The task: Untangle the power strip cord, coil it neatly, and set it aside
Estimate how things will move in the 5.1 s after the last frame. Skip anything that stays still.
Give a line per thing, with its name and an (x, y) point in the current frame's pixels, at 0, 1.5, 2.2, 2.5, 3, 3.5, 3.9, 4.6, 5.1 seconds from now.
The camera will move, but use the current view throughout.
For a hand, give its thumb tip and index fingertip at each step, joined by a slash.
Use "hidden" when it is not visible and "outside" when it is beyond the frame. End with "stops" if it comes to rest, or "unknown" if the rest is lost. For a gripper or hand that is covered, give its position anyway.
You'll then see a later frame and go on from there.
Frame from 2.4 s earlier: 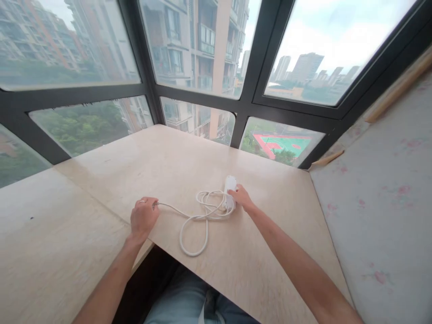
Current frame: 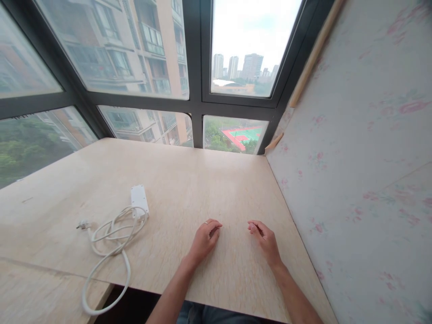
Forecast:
left hand: (217, 230)/(222, 229) (136, 229)/(131, 223) (139, 226)/(126, 208) (99, 230)/(98, 228) (184, 230)/(176, 240) (196, 225)/(188, 235) (193, 230)/(186, 240) (129, 230)/(115, 214) (118, 220)/(117, 224)
right hand: (252, 224)/(248, 224) (252, 228)/(256, 241) (251, 229)/(254, 242) stops

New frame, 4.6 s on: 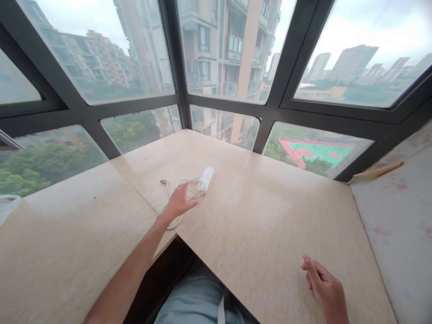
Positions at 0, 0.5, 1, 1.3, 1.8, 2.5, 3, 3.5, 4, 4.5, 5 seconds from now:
white power strip with cord: (206, 179) (204, 177) (232, 168) (255, 155) (272, 176) (261, 199) (257, 201) stops
left hand: (195, 200)/(189, 185) (190, 190)/(188, 192) (208, 166)/(209, 168) (231, 163)/(233, 163) (248, 187)/(251, 185) (246, 206)/(245, 213) (241, 223)/(243, 221) (230, 234)/(229, 229) (230, 228)/(228, 228) (205, 196)/(206, 197) (217, 192)/(219, 195)
right hand: (304, 259)/(304, 274) (304, 259)/(304, 273) (305, 257)/(302, 272) (279, 245)/(273, 250) (254, 235)/(249, 233) (271, 261)/(267, 254) (284, 268)/(277, 251) (246, 258)/(247, 247) (242, 247)/(237, 243) (289, 266)/(286, 264) (297, 253)/(287, 240)

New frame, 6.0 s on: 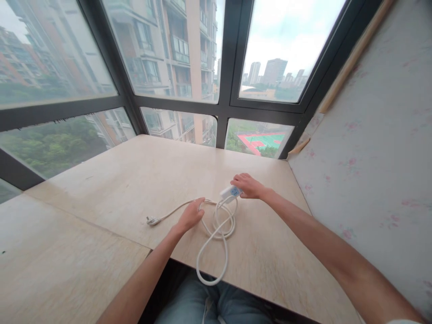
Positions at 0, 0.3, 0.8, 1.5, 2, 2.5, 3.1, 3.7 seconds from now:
white power strip with cord: (232, 192) (275, 174) (278, 198) (269, 212) (262, 211) (264, 212) (265, 210) (268, 211)
left hand: (200, 210)/(207, 199) (177, 205)/(180, 196) (174, 203)/(172, 201) (175, 200)/(178, 198) (152, 199)/(155, 201) (167, 197)/(166, 202) (164, 199)/(167, 201) (157, 199)/(163, 201)
right hand: (241, 192)/(233, 186) (281, 178)/(276, 168) (285, 205)/(281, 196) (209, 197)/(206, 189) (213, 182)/(215, 182) (224, 180)/(230, 188) (247, 171)/(242, 174) (242, 185)/(239, 185)

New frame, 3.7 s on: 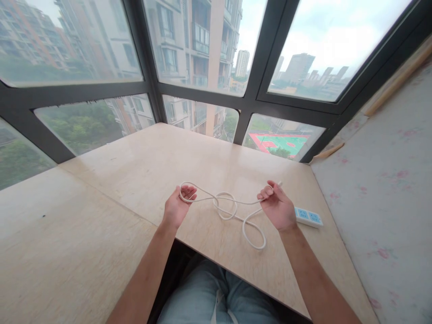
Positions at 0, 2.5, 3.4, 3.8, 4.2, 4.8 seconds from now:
white power strip with cord: (302, 215) (310, 215) (314, 216) (315, 215) (319, 217) (323, 218)
left hand: (180, 187)/(186, 189) (160, 185)/(154, 178) (241, 211)/(241, 211) (229, 202)/(228, 203) (199, 190)/(197, 191) (215, 194)/(218, 193)
right hand: (274, 184)/(269, 183) (264, 202)/(264, 205) (260, 227)/(254, 212) (261, 228)/(258, 230) (272, 226)/(269, 228) (255, 222)/(249, 211)

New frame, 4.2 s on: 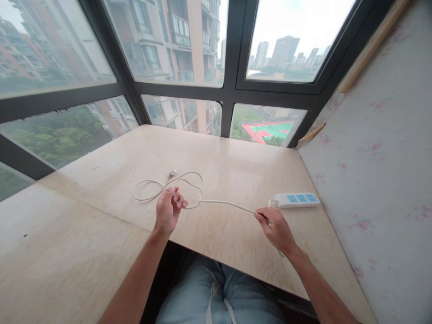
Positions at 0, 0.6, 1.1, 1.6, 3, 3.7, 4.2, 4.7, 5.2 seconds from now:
white power strip with cord: (296, 200) (295, 201) (295, 200) (288, 197) (297, 203) (296, 203) (293, 203) (284, 204) (292, 203)
left hand: (177, 188)/(177, 190) (192, 191)/(196, 189) (210, 220)/(217, 225) (186, 222)/(184, 242) (193, 195)/(199, 207) (196, 200)/(204, 205) (192, 203)/(194, 205) (183, 196)/(183, 200) (177, 197)/(176, 208)
right hand: (256, 214)/(254, 217) (239, 212)/(234, 203) (177, 177)/(181, 180) (185, 154)/(188, 161) (217, 193)/(211, 199) (203, 217)/(208, 220) (271, 216)/(257, 223) (325, 179)/(296, 181) (351, 173)/(324, 173)

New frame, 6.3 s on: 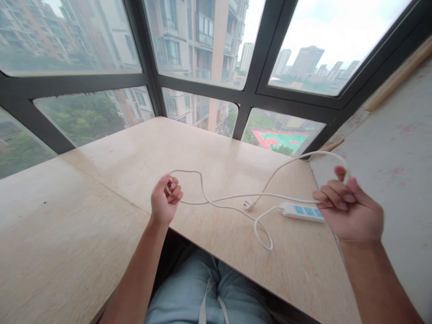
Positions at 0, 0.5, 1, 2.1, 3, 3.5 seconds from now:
white power strip with cord: (304, 212) (311, 212) (310, 209) (332, 187) (313, 221) (317, 212)
left hand: (172, 175)/(170, 184) (170, 161)/(171, 163) (217, 187)/(216, 183) (246, 168)/(246, 175) (184, 171)/(194, 171) (175, 183)/(174, 184)
right hand: (341, 179)/(334, 170) (251, 200)/(248, 199) (298, 218)/(283, 202) (321, 193)/(326, 179) (300, 208)/(301, 206) (313, 199)/(312, 205)

